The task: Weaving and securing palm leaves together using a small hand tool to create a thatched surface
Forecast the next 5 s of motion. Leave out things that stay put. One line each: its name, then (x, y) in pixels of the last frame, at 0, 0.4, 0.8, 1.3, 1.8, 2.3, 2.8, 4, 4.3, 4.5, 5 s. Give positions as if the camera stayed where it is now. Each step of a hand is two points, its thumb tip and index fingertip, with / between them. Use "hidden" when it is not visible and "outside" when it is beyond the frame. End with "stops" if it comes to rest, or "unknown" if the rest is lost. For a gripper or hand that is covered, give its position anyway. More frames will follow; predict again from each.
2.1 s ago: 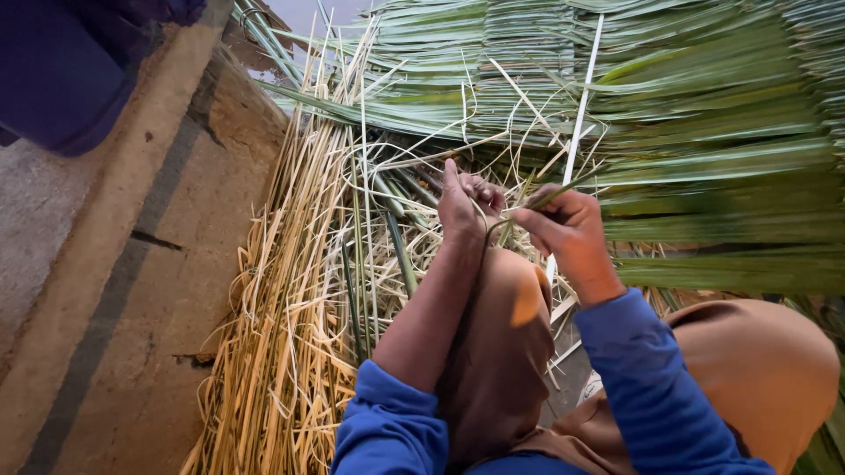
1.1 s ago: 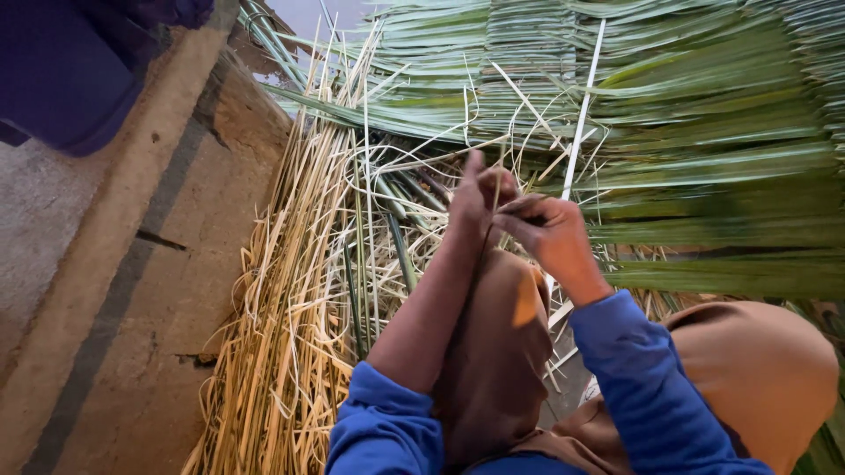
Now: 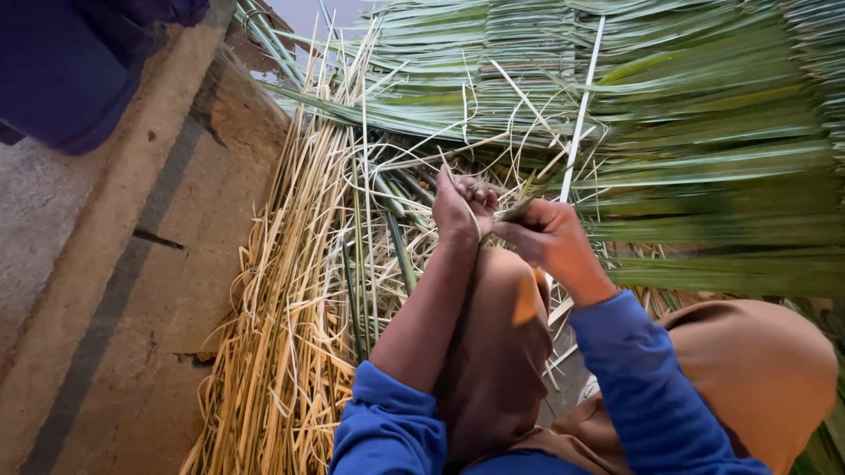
long thin green palm strip: (481, 235) (483, 226) (488, 208) (479, 231) (475, 241) (492, 224) (480, 235) (488, 225) (488, 223) (498, 209) (497, 214)
left hand: (443, 164)/(456, 190) (461, 149)/(482, 181) (475, 154)/(483, 194) (447, 160)/(465, 192) (433, 164)/(452, 191) (479, 152)/(496, 194) (425, 172)/(446, 197) (446, 156)/(469, 180) (452, 147)/(476, 174) (475, 157)/(501, 181) (470, 166)/(483, 184)
right hand: (499, 228)/(504, 228) (492, 229)/(497, 222) (498, 214)/(505, 206) (507, 229)/(515, 223) (493, 244)/(498, 241) (493, 229)/(496, 224) (501, 226)/(503, 226) (512, 210)/(519, 210) (500, 224)/(506, 216) (505, 220)/(511, 211) (518, 208)/(522, 200)

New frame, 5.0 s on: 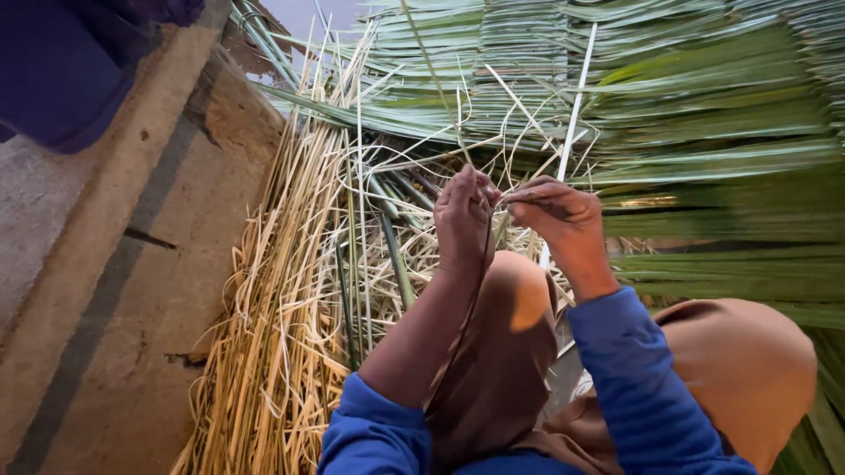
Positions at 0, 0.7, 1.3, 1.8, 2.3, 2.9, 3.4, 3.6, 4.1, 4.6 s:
long thin green palm strip: (490, 214) (486, 228) (474, 225) (473, 235) (469, 221) (474, 232) (468, 221) (461, 227) (474, 227) (466, 223)
left hand: (463, 167)/(476, 185) (446, 156)/(465, 166) (447, 166)/(467, 188) (456, 159)/(475, 174) (456, 182)/(472, 194) (446, 168)/(459, 181) (450, 173)/(467, 193) (436, 172)/(452, 186) (449, 168)/(471, 186) (446, 176)/(466, 197)
right hand: (510, 208)/(514, 200) (500, 225)/(508, 220) (486, 229)/(493, 219) (483, 237)/(489, 227) (484, 221)/(490, 216) (497, 219)/(504, 215) (486, 219)/(493, 212) (483, 234)/(494, 231) (483, 228)/(489, 226) (487, 222)/(492, 216)

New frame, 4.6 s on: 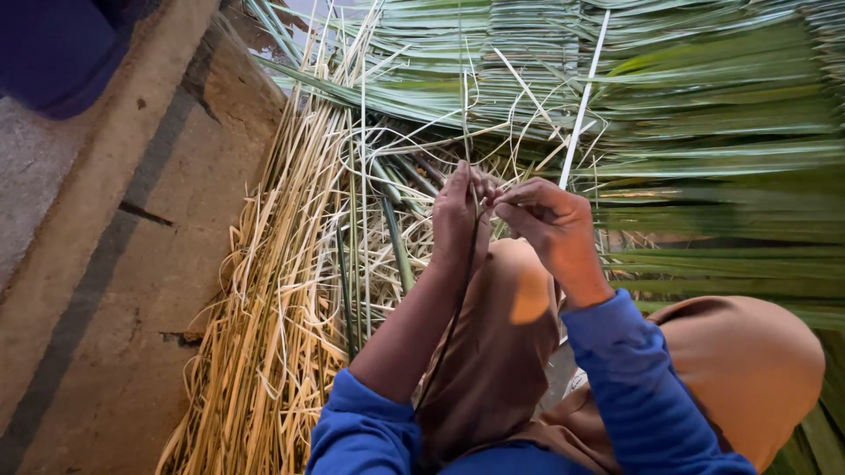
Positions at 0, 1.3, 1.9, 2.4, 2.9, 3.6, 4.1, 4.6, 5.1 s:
long thin green palm strip: (477, 211) (470, 213) (476, 214) (466, 216) (472, 217) (461, 226) (470, 218) (464, 218) (467, 225)
left hand: (458, 162)/(477, 184) (449, 163)/(467, 183) (454, 152)/(473, 176) (443, 167)/(459, 188) (441, 155)/(462, 176) (432, 167)/(453, 190) (440, 154)/(466, 181) (444, 161)/(462, 184) (437, 155)/(458, 177)
right hand: (499, 210)/(505, 205) (488, 222)/(499, 214) (487, 215)/(492, 208) (486, 214)/(494, 205) (484, 218)/(487, 210) (488, 217)/(496, 212) (480, 218)/(485, 212) (477, 214)/(483, 207) (482, 220)/(486, 212)

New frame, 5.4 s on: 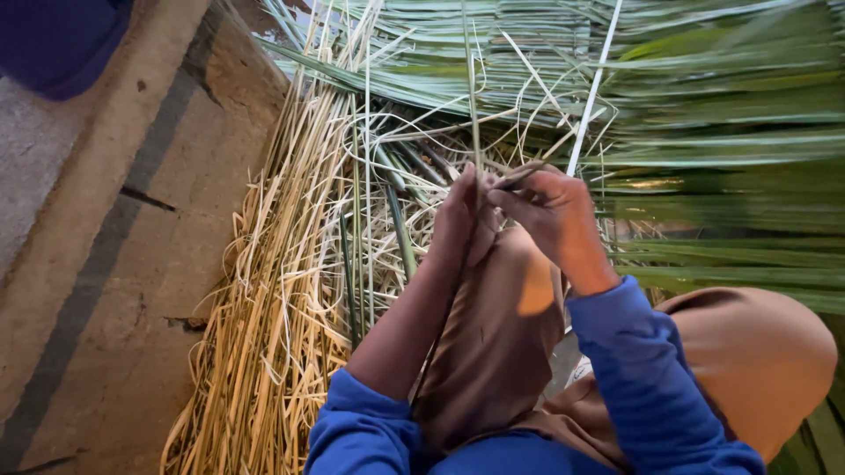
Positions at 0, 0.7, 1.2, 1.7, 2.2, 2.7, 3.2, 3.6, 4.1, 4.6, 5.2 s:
long thin green palm strip: (478, 206) (470, 224) (472, 205) (463, 234) (484, 201) (475, 221) (484, 209) (473, 211) (477, 235) (468, 241) (441, 260)
left hand: (461, 160)/(484, 185) (436, 158)/(456, 176) (457, 168)/(472, 186) (436, 160)/(452, 174) (475, 167)/(491, 183) (445, 172)/(465, 188) (458, 160)/(471, 186) (451, 175)/(470, 193) (447, 183)/(462, 196) (434, 211)/(458, 223) (414, 224)/(440, 234)
right hand: (488, 199)/(497, 190) (508, 196)/(511, 198) (484, 205)/(488, 199) (498, 231)/(502, 227) (494, 198)/(498, 191) (507, 206)/(512, 202) (497, 205)/(500, 197) (501, 205)/(507, 202) (494, 224)/(498, 214) (486, 218)/(492, 219) (448, 259)/(452, 249)

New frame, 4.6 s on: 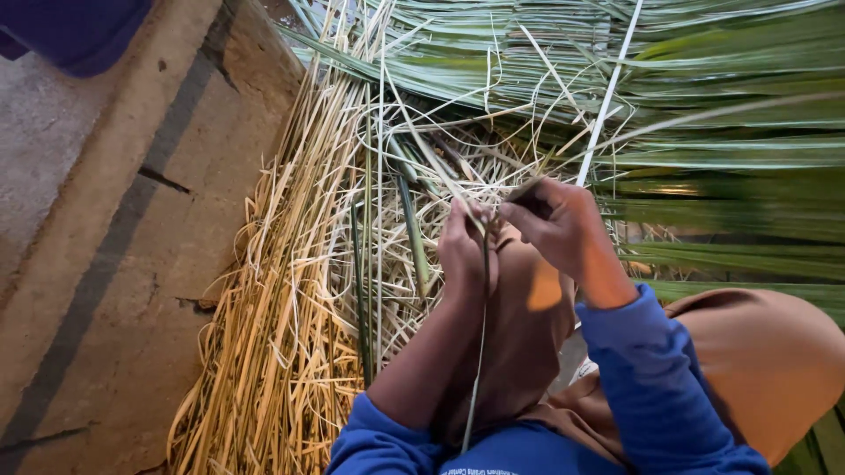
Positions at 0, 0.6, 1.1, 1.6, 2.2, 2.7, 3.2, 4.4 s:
long thin green palm strip: (485, 234) (457, 251) (450, 262) (449, 301) (433, 275) (435, 324) (426, 298) (438, 373)
left hand: (451, 202)/(475, 216) (430, 216)/(456, 226) (436, 229)/(453, 240) (427, 246)/(446, 257) (428, 260)/(440, 276) (417, 272)/(429, 283) (423, 283)/(434, 296) (406, 321)/(418, 323)
right hand: (504, 211)/(510, 212) (465, 249)/(469, 240) (466, 259)/(470, 250) (486, 322)/(477, 308) (443, 280)/(444, 269) (447, 323)/(459, 320) (434, 304)/(437, 296) (493, 440)/(482, 420)

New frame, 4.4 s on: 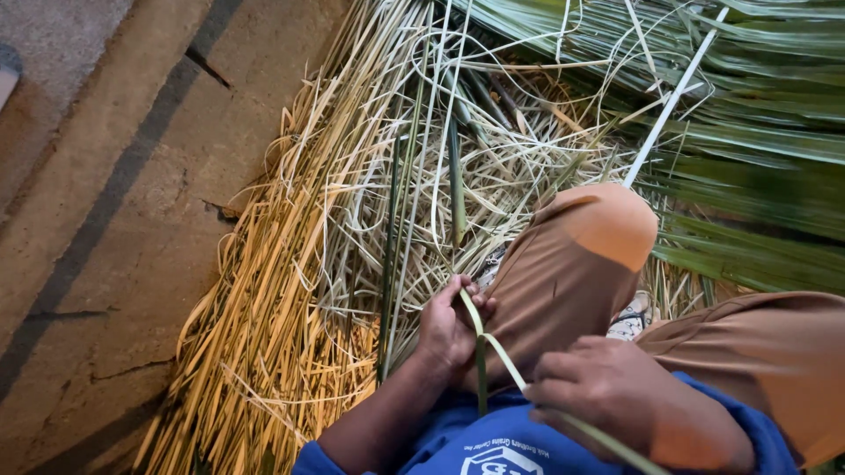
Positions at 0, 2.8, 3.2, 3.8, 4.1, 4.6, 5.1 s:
small curved knife with dark handle: hidden (583, 216) (583, 216) (562, 217) (571, 203) (582, 213) (609, 162)

